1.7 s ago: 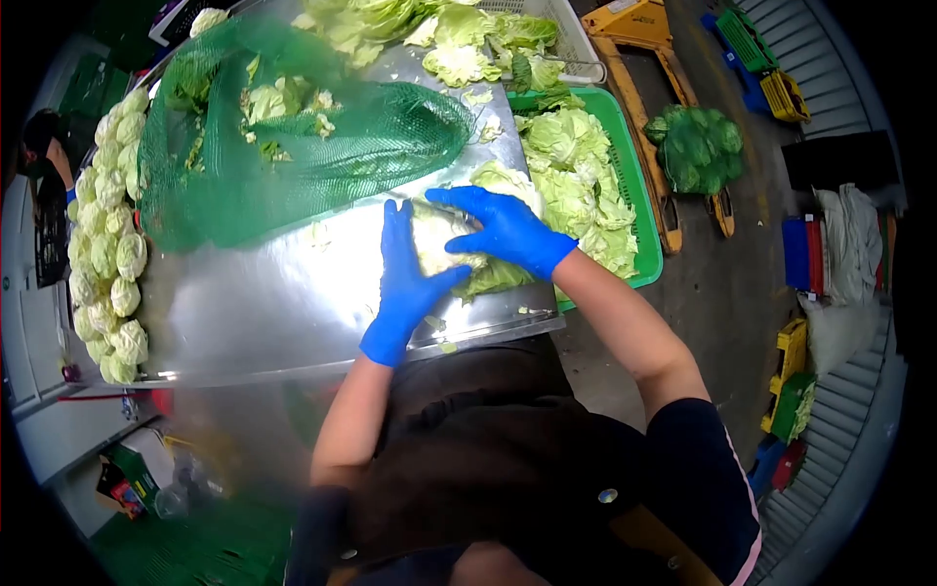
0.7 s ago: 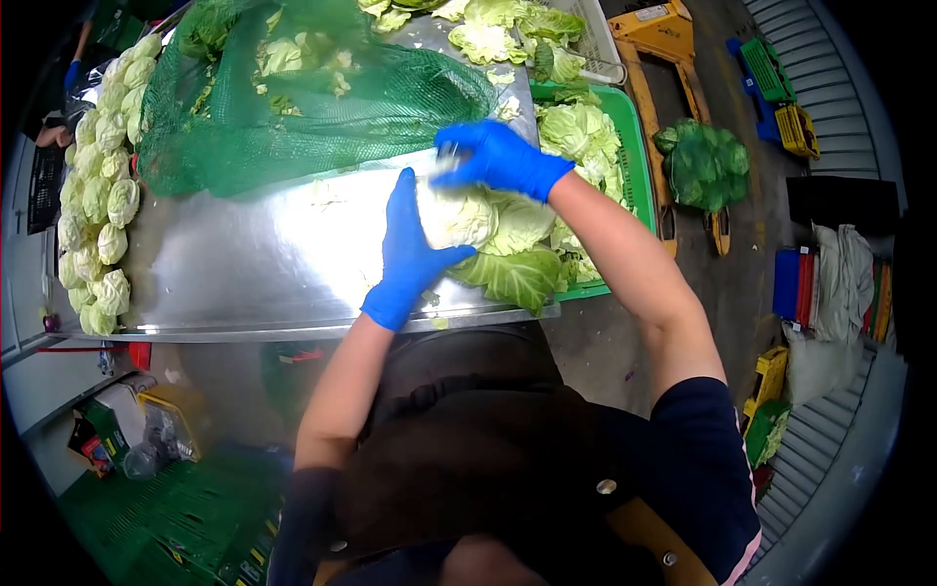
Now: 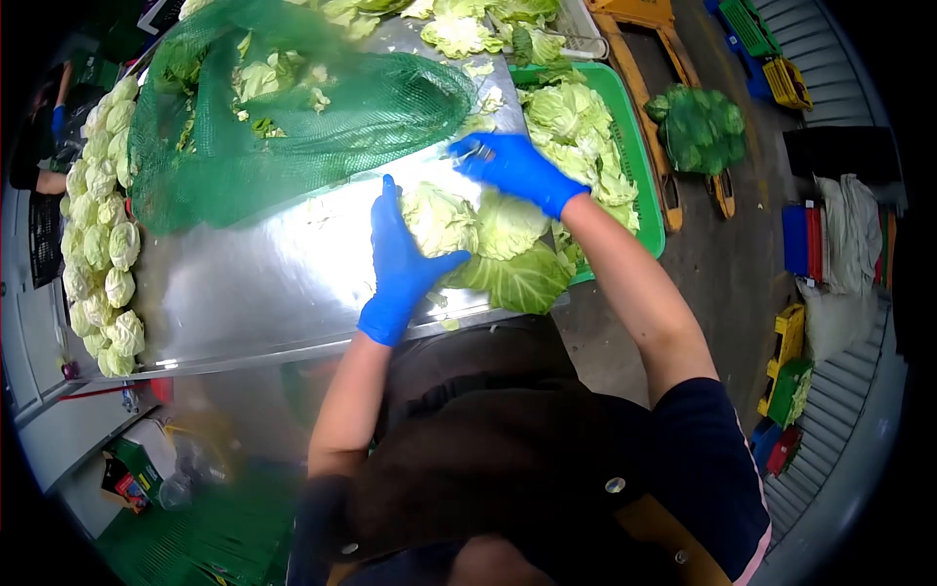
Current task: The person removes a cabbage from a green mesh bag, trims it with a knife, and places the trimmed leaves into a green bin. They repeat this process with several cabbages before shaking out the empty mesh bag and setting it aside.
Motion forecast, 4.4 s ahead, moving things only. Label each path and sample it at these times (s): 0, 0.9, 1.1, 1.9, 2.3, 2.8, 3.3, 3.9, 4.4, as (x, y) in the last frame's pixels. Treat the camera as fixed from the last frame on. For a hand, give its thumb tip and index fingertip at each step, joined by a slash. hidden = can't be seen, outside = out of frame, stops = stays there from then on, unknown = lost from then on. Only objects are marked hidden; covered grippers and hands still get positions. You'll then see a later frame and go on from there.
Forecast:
pale cabbage head: (435, 223) (399, 226) (389, 226) (465, 197) (463, 192) (456, 207) (435, 231) (387, 258) (415, 215)
knife: (468, 152) (464, 172) (504, 175) (478, 188) (476, 200) (490, 159) (449, 190) (572, 136) (464, 190)
left hand: (461, 252)/(386, 181) (405, 233)/(347, 179) (337, 217)/(364, 196) (483, 236)/(426, 163) (482, 225)/(429, 154) (479, 251)/(419, 183) (473, 254)/(401, 201) (346, 253)/(365, 223) (396, 263)/(379, 246)
right hand: (457, 172)/(455, 149) (460, 189)/(465, 188) (486, 186)/(492, 175) (482, 218)/(512, 168) (486, 218)/(509, 179) (491, 175)/(501, 171) (467, 204)/(476, 201) (557, 142)/(586, 123) (447, 215)/(450, 167)

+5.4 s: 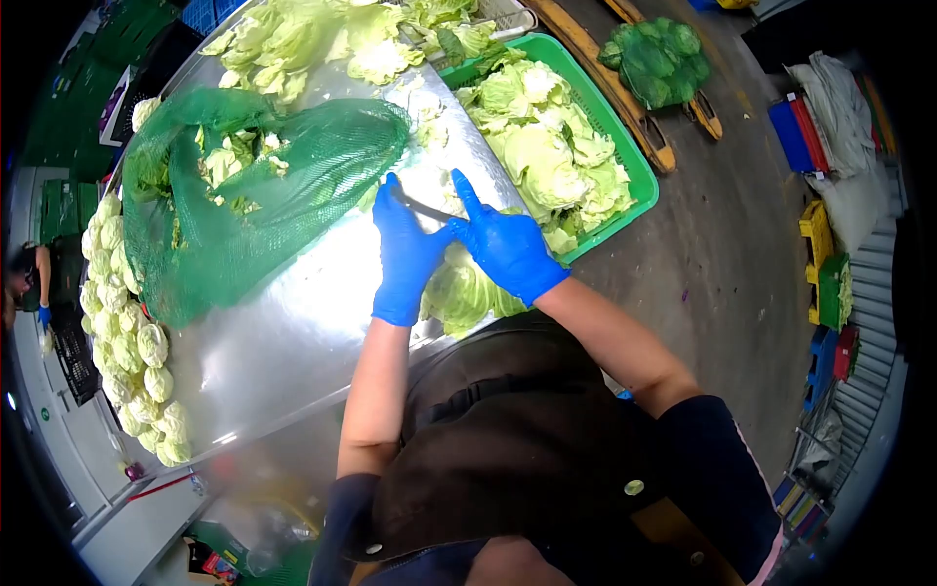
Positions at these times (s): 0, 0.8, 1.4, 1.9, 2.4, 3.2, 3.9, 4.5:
pale cabbage head: (429, 202) (416, 208) (412, 250) (409, 262) (382, 306) (373, 298) (320, 341) (142, 351)
knife: (432, 212) (412, 184) (385, 202) (443, 88) (394, 167) (486, 152) (451, 158) (436, 161)
large green cabbage leaf: (467, 292) (467, 292) (467, 292) (467, 292) (467, 292) (467, 292) (508, 217) hidden
left hand: (460, 225)/(389, 178) (452, 219)/(381, 180) (448, 275)/(370, 238) (427, 281)/(362, 245) (382, 293)/(366, 262) (337, 329)/(339, 289) (324, 335)/(294, 322) (127, 388)/(119, 366)
right hand: (455, 231)/(462, 178) (441, 192)/(438, 172) (423, 204)/(412, 178) (465, 112)/(476, 109) (407, 227)/(381, 196) (451, 227)/(470, 212) (484, 195)/(486, 201) (424, 191)/(430, 196)

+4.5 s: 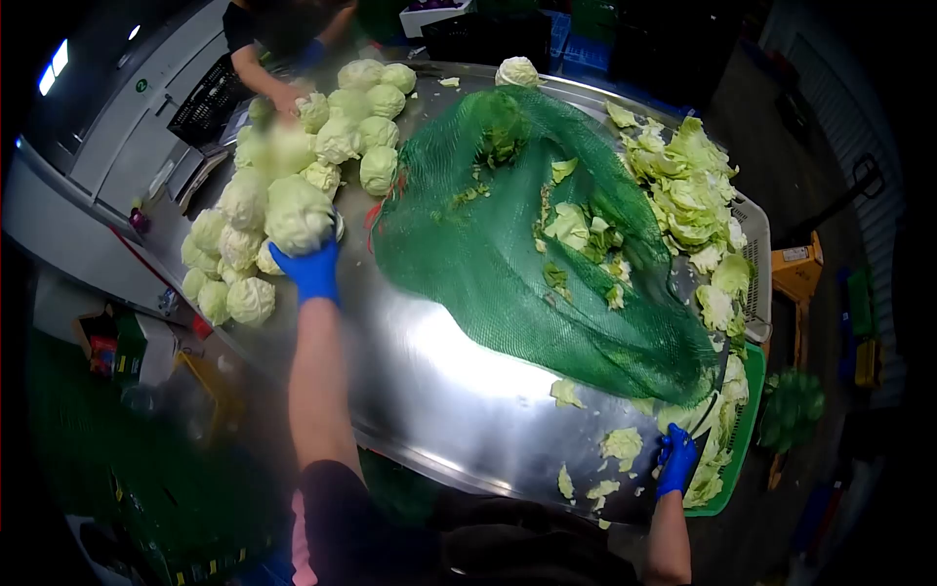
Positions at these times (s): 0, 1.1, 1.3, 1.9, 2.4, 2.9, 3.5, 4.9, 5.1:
pale cabbage head: (300, 215) (395, 100) (395, 100) (395, 100) hidden hidden hidden hidden hidden
green leafy cabbage head: (496, 129) (496, 129) (496, 129) (521, 150) (583, 335) (654, 408) (645, 467) (658, 447) (660, 450)
knife: (700, 422) (697, 430) (699, 429) (695, 428) (696, 421) (701, 439) (692, 488) (663, 483) (661, 480)
left hand: (270, 237)/(284, 207) (430, 92)/(423, 87) (484, 93)/(461, 74) (502, 122)/(503, 132) (485, 144)/(478, 126) (654, 440)/(646, 379) (650, 510)/(653, 446) (685, 463)/(670, 411) (685, 465)/(671, 411)
right hand: (676, 428)/(675, 435) (676, 436)/(674, 440) (676, 437)/(674, 440) (673, 435)/(672, 436) (673, 431)/(669, 434) (687, 448)/(683, 437) (672, 508)/(693, 486) (680, 476)/(678, 474) (673, 478)/(673, 472)

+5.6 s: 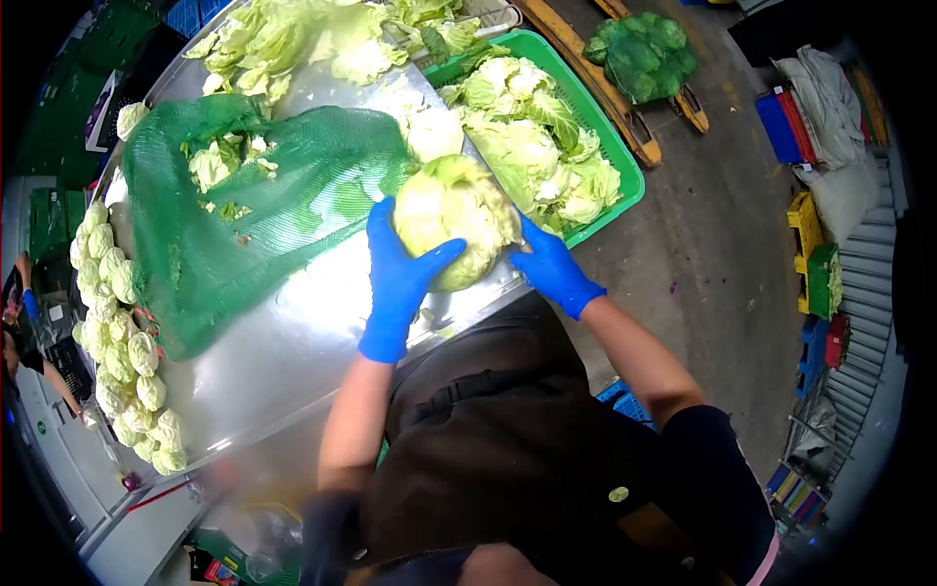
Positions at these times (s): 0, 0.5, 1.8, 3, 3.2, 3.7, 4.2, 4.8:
green leafy cabbage head: (451, 224) (425, 219) (429, 250) (387, 278) (407, 265) (423, 267) (404, 264) (392, 287)
knife: (518, 243) (489, 219) hidden (497, 149) (407, 227) (407, 229) (408, 232) (452, 183)
left hand: (456, 246)/(387, 199) (422, 213)/(365, 197) (448, 281)/(366, 227) (410, 298)/(326, 248) (432, 302)/(338, 238) (466, 302)/(372, 246) (440, 289)/(342, 252) (413, 319)/(342, 262)
right hand: (510, 255)/(504, 211) (494, 228)/(470, 186) (459, 203)/(470, 193) (495, 179)/(506, 160) (423, 243)/(433, 194) (457, 220)/(476, 227) (424, 259)/(427, 213) (441, 198)/(461, 184)

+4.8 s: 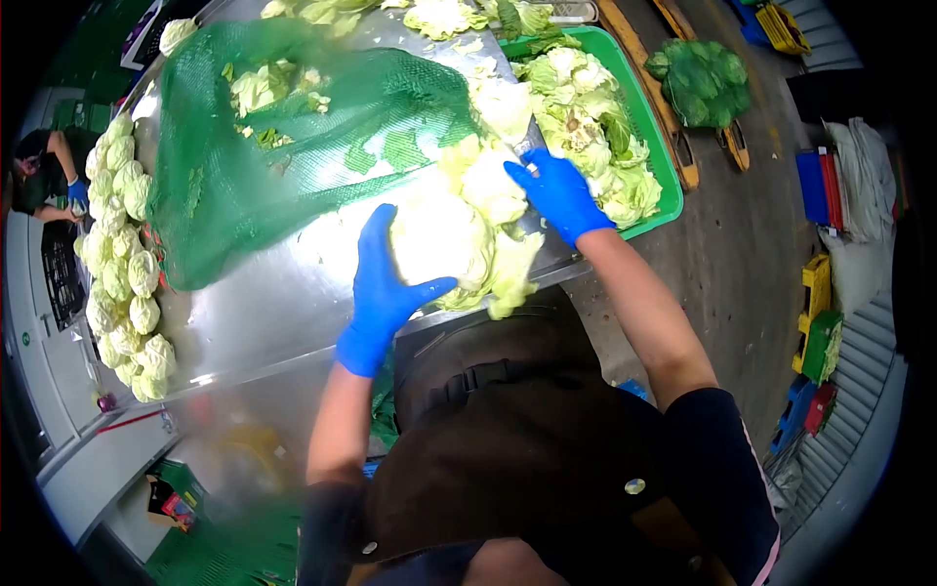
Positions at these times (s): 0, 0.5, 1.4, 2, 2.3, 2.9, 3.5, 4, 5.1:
green leafy cabbage head: (438, 246) (430, 208) (437, 227) (449, 200) (454, 187) (417, 218) (454, 201) (458, 207) (438, 189)
knife: (517, 155) (454, 163) (501, 146) (460, 152) (451, 170) (517, 151) (471, 169) (478, 142) (451, 187)
left hand: (451, 283)/(390, 209) (460, 245)/(369, 195) (452, 265)/(382, 194) (479, 227)/(400, 164) (483, 217)/(415, 152) (437, 254)/(370, 189) (476, 234)/(398, 168) (483, 249)/(406, 182) (473, 216)/(390, 154)
right hand: (504, 168)/(523, 159) (458, 198)/(474, 166) (507, 160)/(526, 172) (470, 186)/(486, 145) (464, 183)/(488, 145) (515, 164)/(535, 164) (480, 206)/(496, 161) (486, 159)/(508, 162) (466, 209)/(484, 154)

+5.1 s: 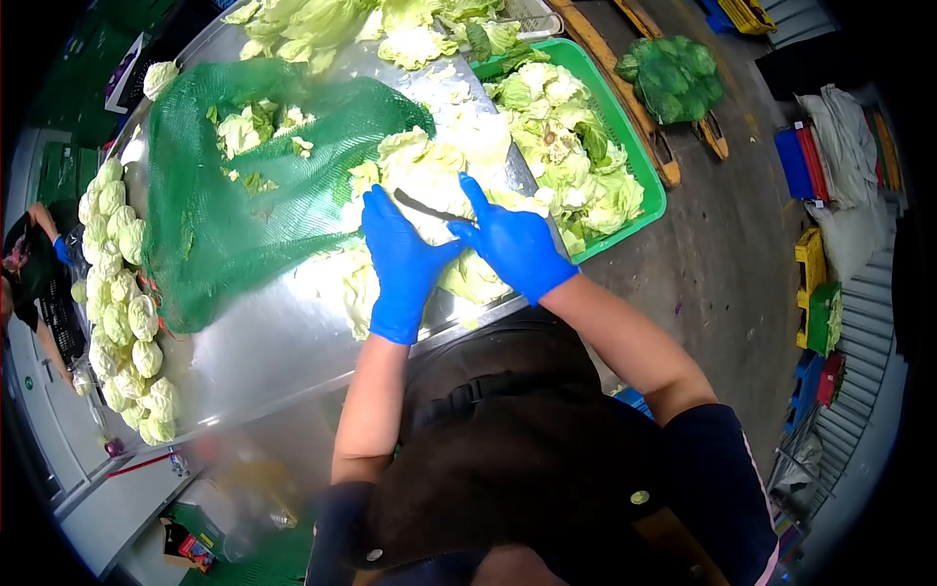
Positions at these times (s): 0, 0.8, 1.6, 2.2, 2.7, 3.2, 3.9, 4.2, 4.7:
green leafy cabbage head: (425, 215) (408, 263) (395, 250) (363, 271) (395, 265) (439, 238) (447, 231) (443, 228) (442, 263)
knife: (436, 212) (489, 163) (456, 183) (434, 243) (560, 144) (466, 192) (456, 215) (443, 202) (486, 157)
bunch of pale cabbage leaves: (476, 259) (476, 259) (476, 259) (448, 256) (516, 170) (563, 153) stops
left hand: (460, 238)/(375, 186) (439, 302)/(359, 254) (434, 284)/(345, 232) (384, 298)/(326, 258) (397, 298)/(349, 236) (448, 288)/(377, 231) (485, 253)/(412, 201) (482, 248)/(409, 200) (466, 298)/(393, 249)
right hand: (453, 232)/(465, 177) (482, 188)/(505, 170) (468, 231)/(475, 182) (435, 255)/(428, 223) (558, 155)/(556, 128) (462, 223)/(466, 195) (474, 238)/(485, 192) (468, 214)/(475, 190) (491, 182)/(498, 168)

